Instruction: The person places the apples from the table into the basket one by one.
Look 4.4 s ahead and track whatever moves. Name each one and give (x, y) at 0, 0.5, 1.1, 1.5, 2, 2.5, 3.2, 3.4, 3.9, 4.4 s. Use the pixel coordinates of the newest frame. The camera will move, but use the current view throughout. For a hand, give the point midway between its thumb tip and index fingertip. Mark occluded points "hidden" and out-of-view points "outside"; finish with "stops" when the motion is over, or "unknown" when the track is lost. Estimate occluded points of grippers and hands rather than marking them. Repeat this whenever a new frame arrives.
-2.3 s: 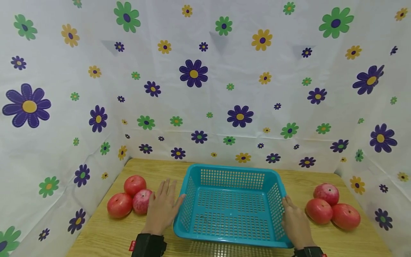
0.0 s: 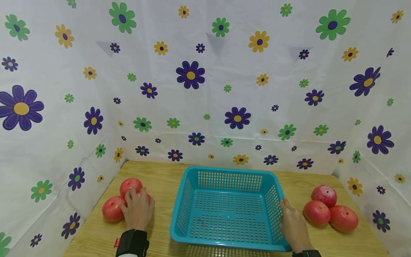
pink mottled apple: (139, 205) (140, 204) (141, 203) (141, 202) (141, 196) (144, 188) (150, 177) (153, 175) (167, 174) (175, 173)
left hand: (145, 190) (144, 192) (143, 195) (144, 195) (143, 189) (146, 182) (151, 173) (154, 171) (167, 169) (176, 169)

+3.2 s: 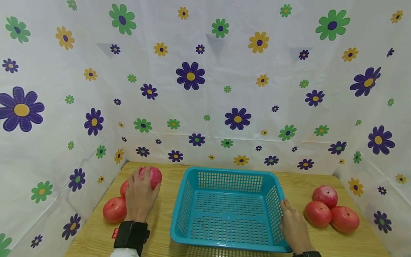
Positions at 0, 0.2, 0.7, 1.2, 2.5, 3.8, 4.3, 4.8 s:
pink mottled apple: (150, 178) (154, 176) (167, 175) (175, 174) (190, 176) (201, 171) (203, 172) (205, 175)
left hand: (151, 174) (155, 172) (167, 170) (176, 170) (190, 173) (201, 167) (202, 168) (205, 171)

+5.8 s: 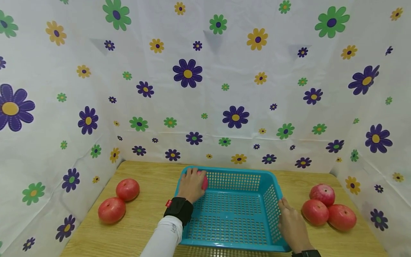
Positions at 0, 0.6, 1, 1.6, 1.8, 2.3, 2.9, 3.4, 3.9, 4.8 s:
pink mottled apple: (198, 183) (198, 186) (198, 189) (200, 192) stops
left hand: (199, 177) (198, 180) (199, 182) (201, 185) (201, 185) (201, 185) (199, 176) (195, 171) (182, 169) (158, 178)

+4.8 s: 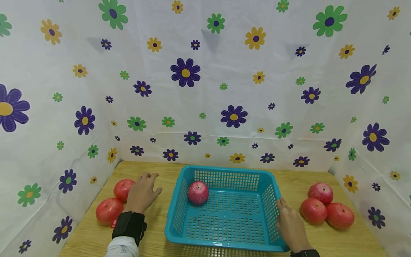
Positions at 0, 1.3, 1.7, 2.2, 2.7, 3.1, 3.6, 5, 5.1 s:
left hand: (156, 178) (139, 187) (134, 189) (124, 194) (112, 197) (111, 207) (112, 204) (112, 200) (112, 199)

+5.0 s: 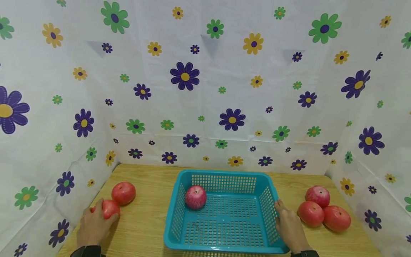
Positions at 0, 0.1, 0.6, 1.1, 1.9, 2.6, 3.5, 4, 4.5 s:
red apple: (106, 211) (107, 210) (112, 196) (128, 184) (155, 170) (164, 167) (183, 168) (195, 170) (204, 176)
left hand: (110, 203) (110, 202) (116, 188) (129, 178) (154, 164) (164, 162) (182, 164) (193, 167) (202, 173)

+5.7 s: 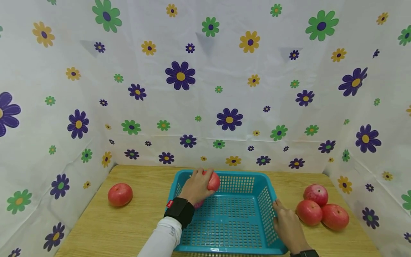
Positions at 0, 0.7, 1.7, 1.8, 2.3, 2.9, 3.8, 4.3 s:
red apple: (209, 182) (210, 184) (215, 194) (215, 195) stops
left hand: (207, 178) (207, 181) (212, 189) (213, 190) (211, 194) (211, 193) (210, 178) (198, 171)

